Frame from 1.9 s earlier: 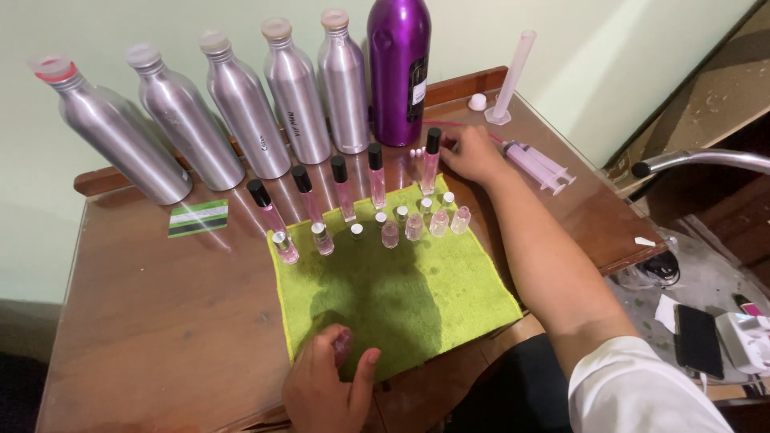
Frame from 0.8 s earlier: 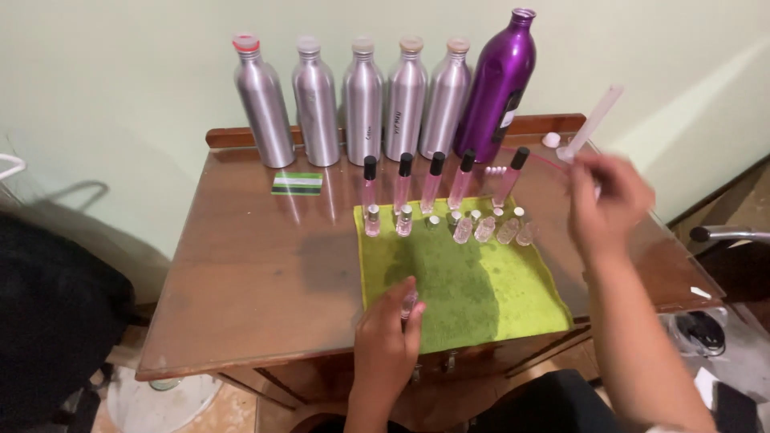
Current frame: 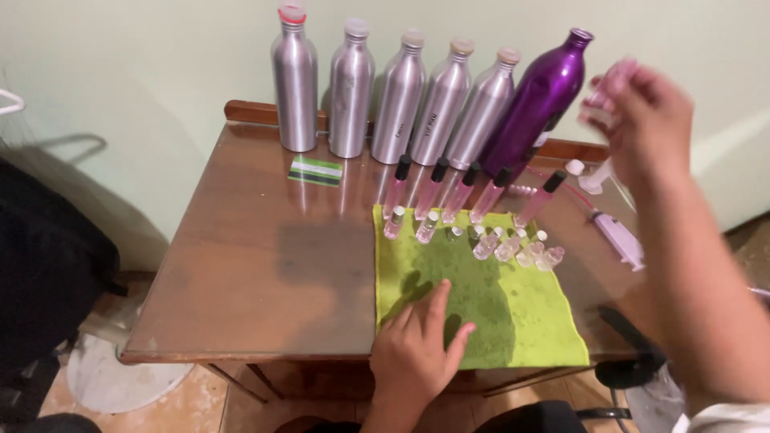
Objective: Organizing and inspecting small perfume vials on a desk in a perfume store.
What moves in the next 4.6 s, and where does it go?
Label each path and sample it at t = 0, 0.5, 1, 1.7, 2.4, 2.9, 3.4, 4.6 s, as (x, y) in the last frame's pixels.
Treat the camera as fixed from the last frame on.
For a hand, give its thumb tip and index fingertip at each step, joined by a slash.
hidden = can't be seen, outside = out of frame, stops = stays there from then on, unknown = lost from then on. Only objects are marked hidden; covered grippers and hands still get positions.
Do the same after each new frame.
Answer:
small clear glass vial: (611, 87) (599, 31) (597, 30) (601, 23) (466, 253) (461, 245) stops
small clear glass vial: (425, 232) (425, 232) (425, 232) (425, 232) (425, 232) (425, 232) (426, 289) (429, 307)
silver vial cap: (431, 219) (431, 219) (431, 219) (431, 219) (431, 219) (431, 219) (438, 272) (453, 227)
left hand: (471, 325)/(445, 283) (463, 312)/(444, 281) (463, 312)/(443, 282) (462, 311)/(444, 284) (466, 317)/(445, 289) (462, 317)/(443, 288) (444, 312)/(409, 283) (440, 306)/(422, 280)
right hand: (608, 78)/(603, 83) (613, 31)/(599, 16) (614, 27)/(595, 22) (605, 20)/(602, 12) (460, 272)/(454, 253) (448, 235)/(459, 218) (436, 279)/(428, 270) (459, 228)/(443, 213)

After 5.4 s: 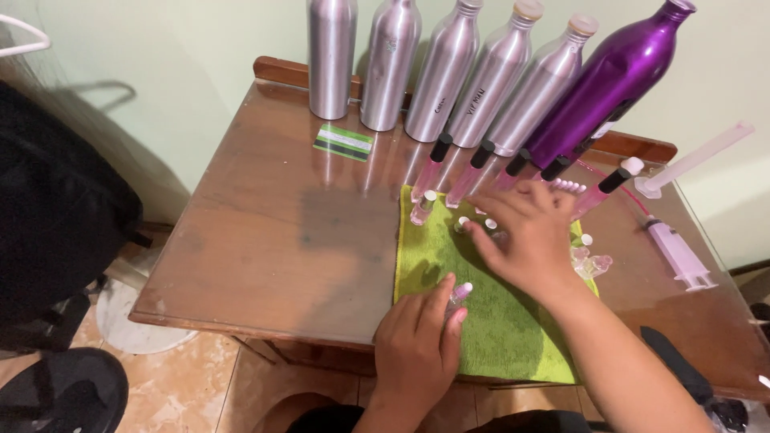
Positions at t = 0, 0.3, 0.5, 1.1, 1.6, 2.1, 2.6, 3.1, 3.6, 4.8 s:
small clear glass vial: (455, 301) (440, 312) (448, 320) (446, 319) (445, 305) (446, 329) (427, 318) (424, 315) (432, 316) (505, 342)
white roller-ball insert: (466, 289) (452, 308) (459, 315) (456, 315) (455, 298) hidden hidden hidden hidden hidden
left hand: (459, 310)/(450, 276) (457, 326)/(446, 303) (460, 317)/(450, 322) (451, 313)/(441, 323) (474, 338)/(448, 298) (472, 328)/(447, 330) (462, 329)/(436, 310) (460, 329)/(435, 310) (467, 331)/(442, 310) (500, 379)/(483, 326)
right hand: (467, 224)/(472, 203) (471, 279)/(468, 285) (476, 299)/(467, 297) (459, 308)/(458, 309) (453, 298)/(462, 303) (475, 287)/(472, 292) (652, 157)/(652, 147) (600, 187)/(593, 183) (601, 188)/(597, 180) (496, 356)/(503, 328)

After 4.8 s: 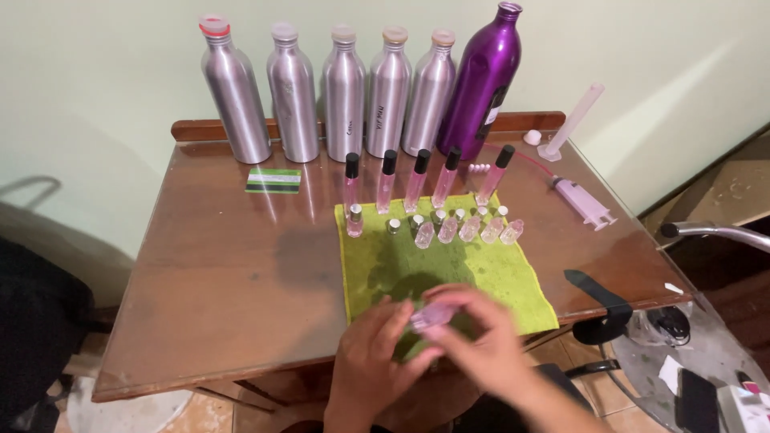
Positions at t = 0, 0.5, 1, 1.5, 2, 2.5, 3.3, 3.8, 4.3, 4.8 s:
small clear glass vial: (431, 316) outside outside outside (448, 183) (403, 241) stops
small clear glass vial: (354, 226) (354, 226) (354, 226) (354, 226) (354, 226) (354, 226) (376, 298) (379, 306) stops
silver vial cap: (355, 212) (355, 212) (355, 212) (355, 212) (355, 212) (355, 212) (376, 282) (380, 293) (386, 288) (388, 285)
left hand: (443, 350)/(409, 308) (381, 298)/(365, 299) (382, 296)/(364, 297) (382, 295)/(363, 296) (381, 296)/(362, 300) (377, 296)/(359, 303) (373, 295)/(356, 287) (385, 303)/(369, 303) stops
right hand: (426, 330)/(427, 305) (531, 2)/outside outside outside (454, 193)/(439, 178) (404, 263)/(393, 238) (367, 282)/(380, 275) (384, 292)/(379, 289) (386, 290)/(411, 292) (397, 296)/(370, 252)

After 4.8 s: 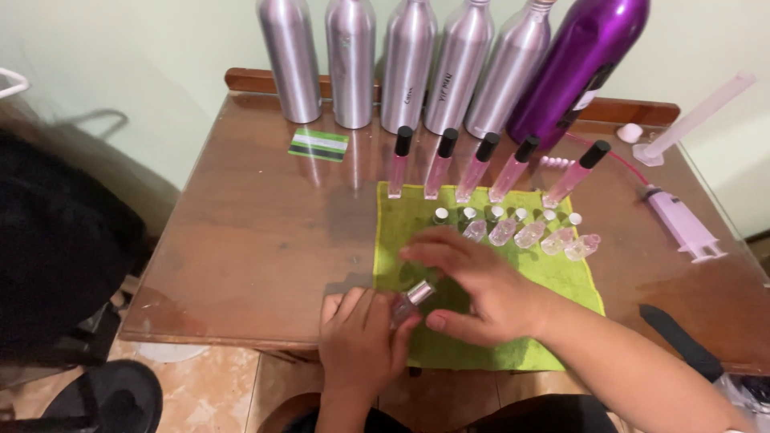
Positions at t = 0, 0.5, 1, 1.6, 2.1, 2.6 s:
small clear glass vial: (402, 309) (398, 309) (387, 302) (381, 305) (403, 310) (403, 306)
silver vial cap: (420, 292) (414, 294) (400, 216) (408, 215) stops
left hand: (415, 315)/(396, 309) (403, 322)/(389, 309) (378, 315)/(365, 306) (365, 311)/(368, 287) (402, 310)/(394, 310) (403, 301)/(389, 313)
right hand: (427, 319)/(404, 259) (415, 310)/(400, 292) (397, 226)/(396, 216) (405, 302)/(413, 306) (427, 283)/(427, 279) (405, 305)/(401, 295)

